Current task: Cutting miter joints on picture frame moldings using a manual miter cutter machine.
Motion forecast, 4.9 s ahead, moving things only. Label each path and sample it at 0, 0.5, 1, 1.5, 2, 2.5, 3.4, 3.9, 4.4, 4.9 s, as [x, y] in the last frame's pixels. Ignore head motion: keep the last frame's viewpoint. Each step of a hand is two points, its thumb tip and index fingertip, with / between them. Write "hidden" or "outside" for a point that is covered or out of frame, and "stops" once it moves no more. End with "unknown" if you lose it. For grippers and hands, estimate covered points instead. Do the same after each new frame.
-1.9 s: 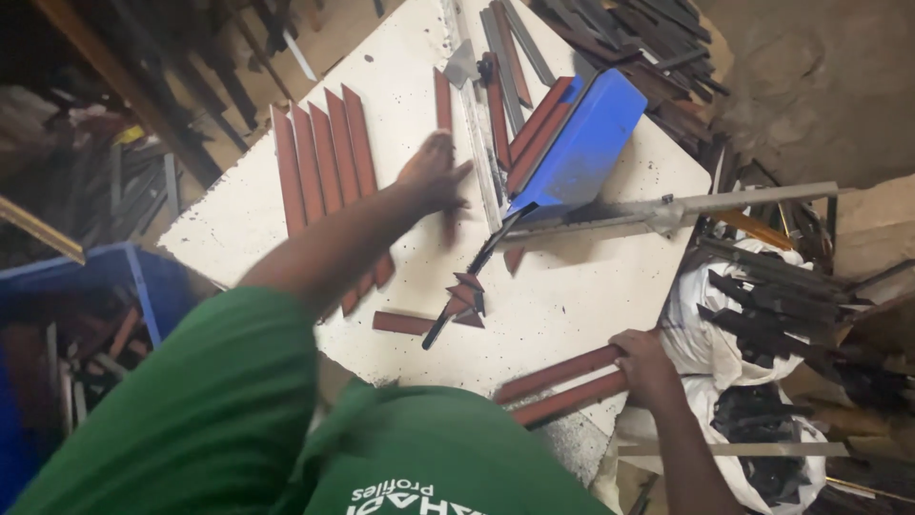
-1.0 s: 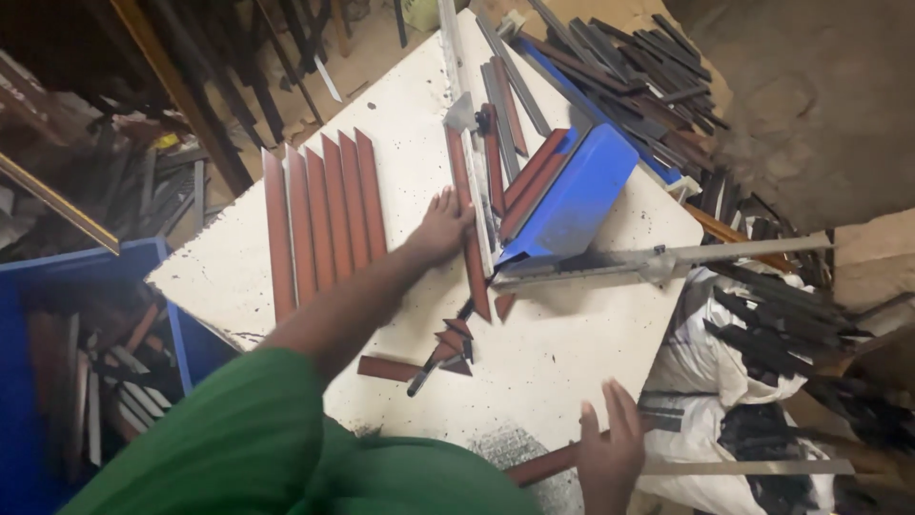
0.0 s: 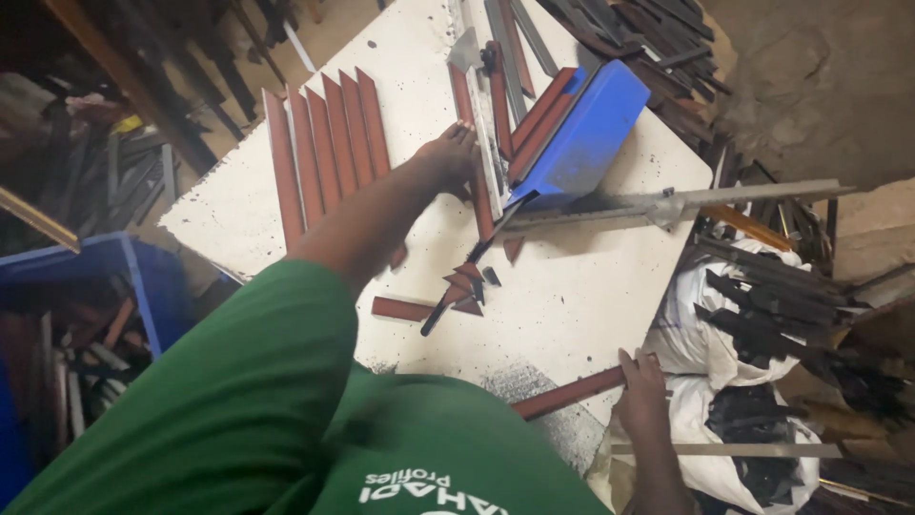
bunch of red-brown mitered molding pieces: [317, 175] [317, 175] [317, 175] [317, 175] [317, 175] [317, 175] [191, 257] outside hidden hidden
red-brown mitered molding piece: [377, 154] [377, 154] [377, 154] [377, 154] [377, 154] [377, 154] [260, 224] hidden hidden hidden
red-brown mitered molding piece: [472, 157] [367, 172] [378, 174] [378, 174] [378, 174] [378, 174] [317, 197] hidden hidden hidden
red-brown mitered molding piece: [575, 392] [544, 380] [480, 240] [462, 199] [466, 190] [470, 171] [336, 191] hidden hidden hidden
small red-brown molding offcuts: [457, 292] [457, 292] [457, 292] [457, 292] [457, 292] [457, 292] [457, 292] [457, 292] [429, 318] [479, 311]
left hand: [467, 207]/[469, 149] [374, 224]/[367, 190] [448, 240]/[443, 231] [464, 219]/[465, 189] [462, 221]/[468, 169] [467, 198]/[472, 144] [378, 233]/[354, 191] [30, 426]/outside [130, 457]/[111, 462] [91, 420]/[77, 430]
right hand: [628, 380]/[626, 352] [624, 379]/[617, 356] [533, 321]/[538, 306] [554, 401]/[559, 387] [572, 412]/[583, 395] [608, 416]/[619, 403] [566, 374]/[566, 361] [517, 364]/[514, 351] [382, 368]/[371, 352] [466, 303]/[485, 272]

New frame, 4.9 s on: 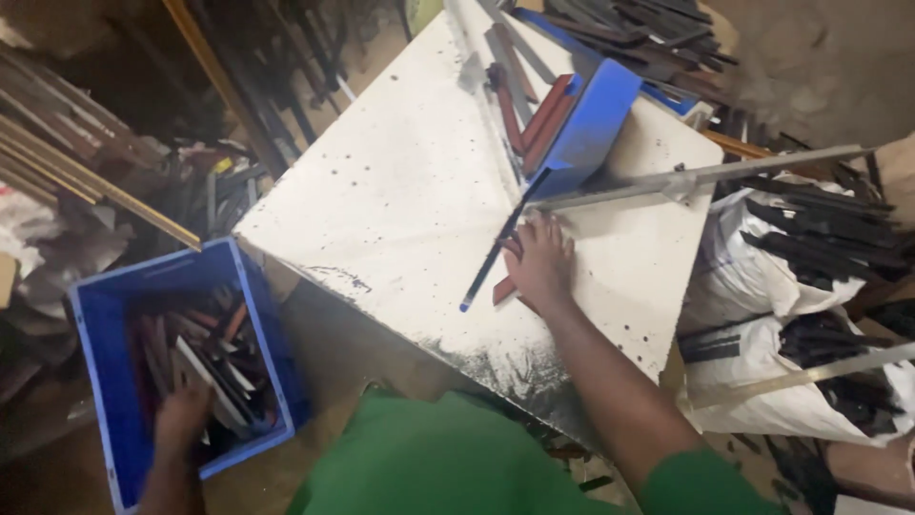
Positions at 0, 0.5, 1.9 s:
small red-brown molding offcuts: [518, 272] [641, 314] hidden
left hand: [207, 380]/[196, 391] [256, 413]/[240, 423] unknown
right hand: [502, 256]/[517, 228] [650, 293]/[666, 279] [672, 263]/[687, 247]

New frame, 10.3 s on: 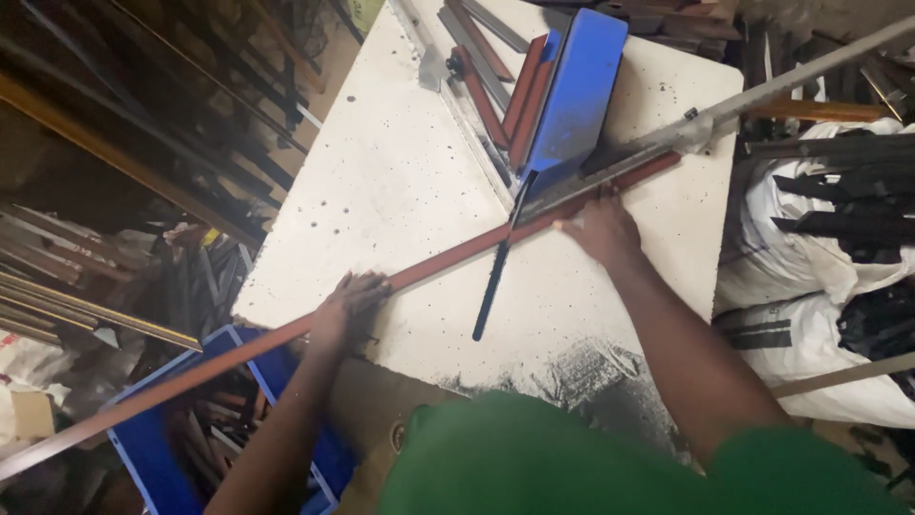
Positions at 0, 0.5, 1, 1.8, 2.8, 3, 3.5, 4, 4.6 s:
long red-brown molding strip: [343, 308] [335, 379] [406, 308] [361, 298] [437, 305] [447, 291] [383, 295] [371, 308] [392, 358]
red-brown mitered molding piece: hidden [597, 321] [640, 324] stops
left hand: [358, 293]/[389, 281] [460, 326]/[476, 307] [361, 351]/[375, 317] [358, 308]/[386, 292] [460, 330]/[478, 315] [376, 333]/[402, 308] [383, 312]/[402, 286] [379, 307]/[401, 294] [464, 318]/[490, 305]
right hand: [555, 227]/[594, 194] [513, 323]/[530, 287] [574, 243]/[602, 218] [556, 212]/[591, 197] [556, 274]/[587, 236] [583, 242]/[615, 207] [563, 224]/[614, 188] [564, 241]/[603, 213] [505, 334]/[525, 293]

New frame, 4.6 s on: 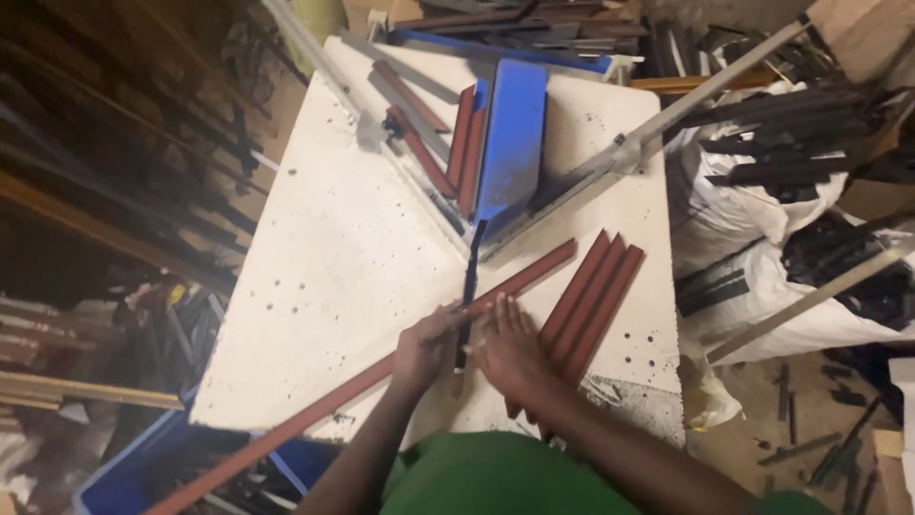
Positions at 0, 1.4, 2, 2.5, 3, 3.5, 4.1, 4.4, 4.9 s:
long red-brown molding strip: [365, 379] [274, 359] [385, 333] [399, 303] [367, 292] [287, 374] [414, 313] [400, 307] [363, 295]
red-brown mitered molding piece: hidden [558, 209] [577, 279] stops
red-brown mitered molding piece: hidden hidden hidden hidden hidden [568, 274] [589, 240] stops
left hand: [432, 330]/[456, 315] [343, 317]/[367, 305] [448, 308]/[454, 286] [350, 365]/[366, 320] [355, 298]/[380, 287] [364, 336]/[380, 319] [405, 336]/[421, 317] [350, 357]/[366, 319] [364, 305]/[381, 283]
right hand: [474, 342]/[491, 300] [524, 252]/[552, 204] [498, 289]/[524, 245] [533, 239]/[567, 199] [534, 209]/[579, 168] [532, 308]/[546, 267] [527, 258]/[554, 219] [537, 237]/[568, 201] [533, 205]/[572, 181]

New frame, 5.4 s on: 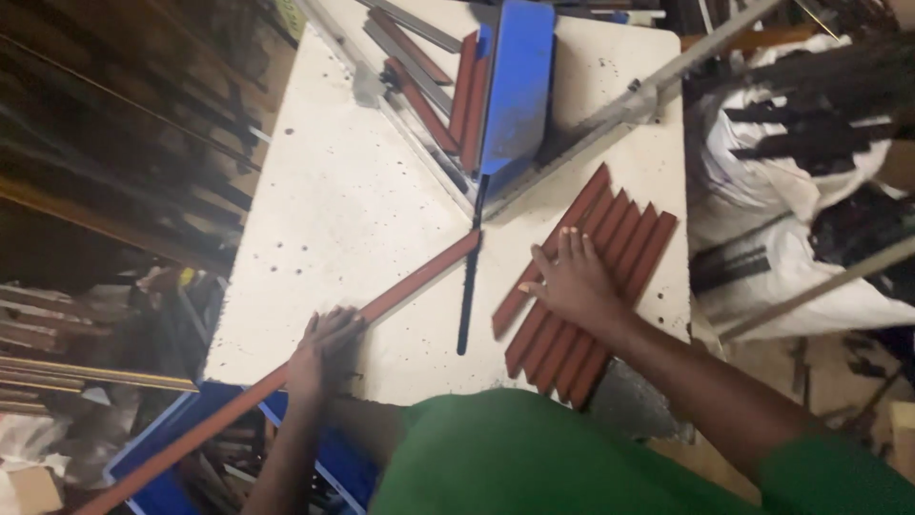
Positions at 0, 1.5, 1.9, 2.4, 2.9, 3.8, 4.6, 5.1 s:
long red-brown molding strip: [283, 375] [465, 242] [388, 331] [460, 296] [532, 208] [543, 211] [528, 317] [582, 272]
red-brown mitered molding piece: [550, 252] [563, 296] stops
red-brown mitered molding piece: hidden hidden [569, 237] [556, 276] stops
short red-brown molding offcut: hidden hidden hidden hidden hidden [460, 277] [433, 380] hidden
left hand: [349, 347]/[367, 320] [373, 307]/[395, 290] [372, 339]/[394, 321] [426, 304]/[429, 287] [334, 323]/[336, 311] [337, 311]/[338, 292] [415, 396]/[431, 379] [423, 390]/[425, 359]
right hand: [525, 287]/[538, 240] [543, 198]/[586, 163] [536, 267]/[557, 219] [472, 319]/[495, 273] [527, 234]/[560, 192] [523, 235]/[554, 201] [588, 266]/[593, 264] [645, 299]/[655, 300]

